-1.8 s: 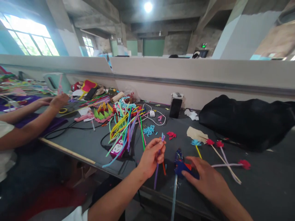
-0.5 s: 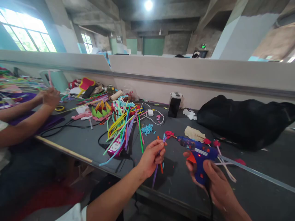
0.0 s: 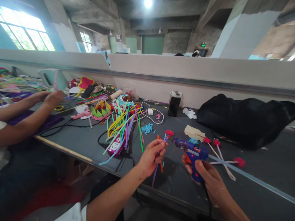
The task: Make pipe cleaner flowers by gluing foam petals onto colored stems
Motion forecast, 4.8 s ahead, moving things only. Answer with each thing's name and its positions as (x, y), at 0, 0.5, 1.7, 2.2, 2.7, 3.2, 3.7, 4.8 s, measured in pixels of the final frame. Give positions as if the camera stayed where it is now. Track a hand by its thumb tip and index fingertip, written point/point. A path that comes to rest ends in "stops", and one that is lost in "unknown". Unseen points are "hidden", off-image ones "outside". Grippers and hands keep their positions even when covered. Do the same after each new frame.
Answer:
blue hot glue gun: (194, 155) (194, 155) (194, 155) (185, 159) (179, 166) stops
purple pipe cleaner stem: (159, 161) (158, 161) (158, 161) (156, 158) (151, 156) (153, 158) (157, 161) (163, 168)
left hand: (165, 144)/(165, 145) (165, 144)/(165, 145) (165, 144)/(165, 145) (161, 140)/(163, 142) (156, 137)/(157, 139) (159, 140)/(160, 142) (164, 143)/(165, 145) (174, 152)/(174, 155)
right hand: (194, 161)/(185, 159) (195, 161)/(185, 161) (195, 162)/(185, 160) (187, 167)/(186, 156) (185, 169)/(180, 160) (163, 162)/(163, 164) (182, 149)/(180, 144) (185, 151)/(184, 149)

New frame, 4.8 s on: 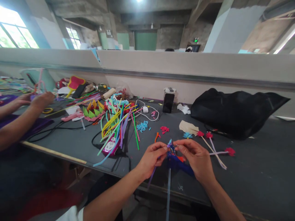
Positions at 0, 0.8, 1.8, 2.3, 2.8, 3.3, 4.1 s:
blue hot glue gun: (176, 161) (176, 161) (176, 161) (176, 161) (176, 161) (174, 161) (190, 147)
purple pipe cleaner stem: (158, 165) (158, 165) (157, 164) (157, 163) (152, 157) stops
small blue petal: (171, 142) (173, 146) (173, 147) (171, 143) (157, 133) (157, 130) (156, 131)
left hand: (168, 148)/(168, 151) (170, 149)/(170, 152) (171, 152)/(171, 153) (168, 147)/(168, 150) (157, 139)/(160, 143) (157, 138)/(157, 141) (155, 138)/(155, 141)
right hand: (178, 146)/(177, 145) (177, 146)/(176, 146) (176, 146)/(175, 147) (182, 144)/(179, 141) (177, 159)/(177, 149) (180, 167)/(177, 154) (194, 162)/(189, 151)

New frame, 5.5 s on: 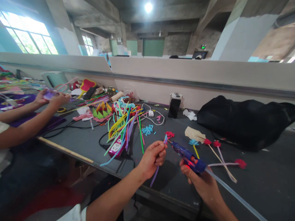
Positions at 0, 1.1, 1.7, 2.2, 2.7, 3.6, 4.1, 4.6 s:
blue hot glue gun: (191, 160) (191, 160) (190, 160) (182, 161) (180, 166) stops
purple pipe cleaner stem: (159, 163) (160, 163) (159, 163) (155, 158) (145, 156) (146, 155) (163, 161) (165, 159)
small blue petal: (166, 138) (166, 138) (166, 139) (158, 131) hidden hidden hidden hidden
small blue petal: hidden hidden hidden hidden hidden (157, 135) (175, 160) (178, 157)
left hand: (165, 145)/(165, 149) (165, 145)/(165, 149) (165, 145)/(165, 149) (157, 139)/(158, 142) (147, 137)/(148, 140) (149, 135)/(151, 138) (178, 156)/(175, 157) (177, 154)/(174, 158)
right hand: (180, 166)/(181, 166) (180, 164)/(184, 170) (179, 165)/(184, 170) (183, 167)/(184, 161) (183, 164)/(182, 160) (159, 136)/(160, 139) (179, 160)/(178, 162) (181, 158)/(179, 156)

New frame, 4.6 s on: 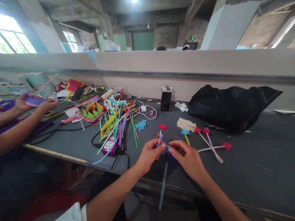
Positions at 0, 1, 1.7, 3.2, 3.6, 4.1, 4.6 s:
purple pipe cleaner stem: (156, 151) (153, 153) (142, 146) (155, 159) (157, 161) stops
small blue petal: (168, 147) (164, 136) (144, 124) (164, 136) hidden hidden hidden
left hand: (166, 144)/(164, 148) (162, 141)/(161, 145) (143, 130)/(144, 134) (162, 141)/(162, 146) (164, 144)/(164, 148) (166, 146)/(165, 149) (166, 147)/(166, 150)
right hand: (170, 148)/(169, 146) (163, 139)/(164, 143) (147, 131)/(143, 131) (175, 140)/(174, 135) (175, 140)/(177, 134) (174, 141)/(176, 135) (173, 141)/(176, 138)

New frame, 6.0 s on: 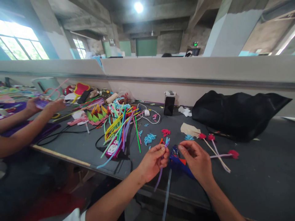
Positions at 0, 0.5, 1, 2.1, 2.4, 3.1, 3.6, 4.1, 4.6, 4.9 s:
blue hot glue gun: (177, 161) (177, 161) (176, 162) (184, 161) (184, 161) stops
purple pipe cleaner stem: (162, 166) (158, 165) (155, 162) stops
small blue petal: (168, 141) (166, 140) (161, 136) hidden hidden hidden hidden hidden hidden hidden
left hand: (166, 148)/(167, 152) (162, 145)/(165, 149) (159, 142)/(161, 145) (156, 141)/(158, 144) stops
right hand: (180, 146)/(181, 147) (179, 148)/(179, 148) (179, 170)/(179, 160) (194, 170)/(180, 160) (191, 172)/(180, 157) (187, 170)/(178, 159) (185, 171)/(179, 161) (186, 172)/(179, 162) (186, 171)/(180, 164) (185, 170)/(181, 164)

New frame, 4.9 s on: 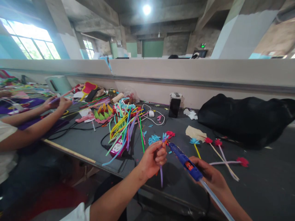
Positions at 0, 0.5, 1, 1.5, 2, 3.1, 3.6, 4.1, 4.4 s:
blue hot glue gun: (188, 164) (188, 165) (187, 164) (188, 164) hidden (176, 160) (177, 163) stops
purple pipe cleaner stem: (161, 163) (161, 165) (161, 166) (161, 166) (161, 164) (147, 156) (153, 158) (155, 160) (159, 162)
small blue petal: (170, 152) (170, 152) (170, 152) (170, 152) (170, 152) (170, 152) (171, 146) (172, 139) (169, 139)
left hand: (163, 144)/(164, 147) (163, 145)/(164, 149) (163, 145)/(163, 149) (163, 145)/(163, 148) (162, 142)/(162, 147) (149, 138)/(150, 142) (156, 139)/(157, 143) (158, 140)/(160, 144) (163, 142)/(164, 147)

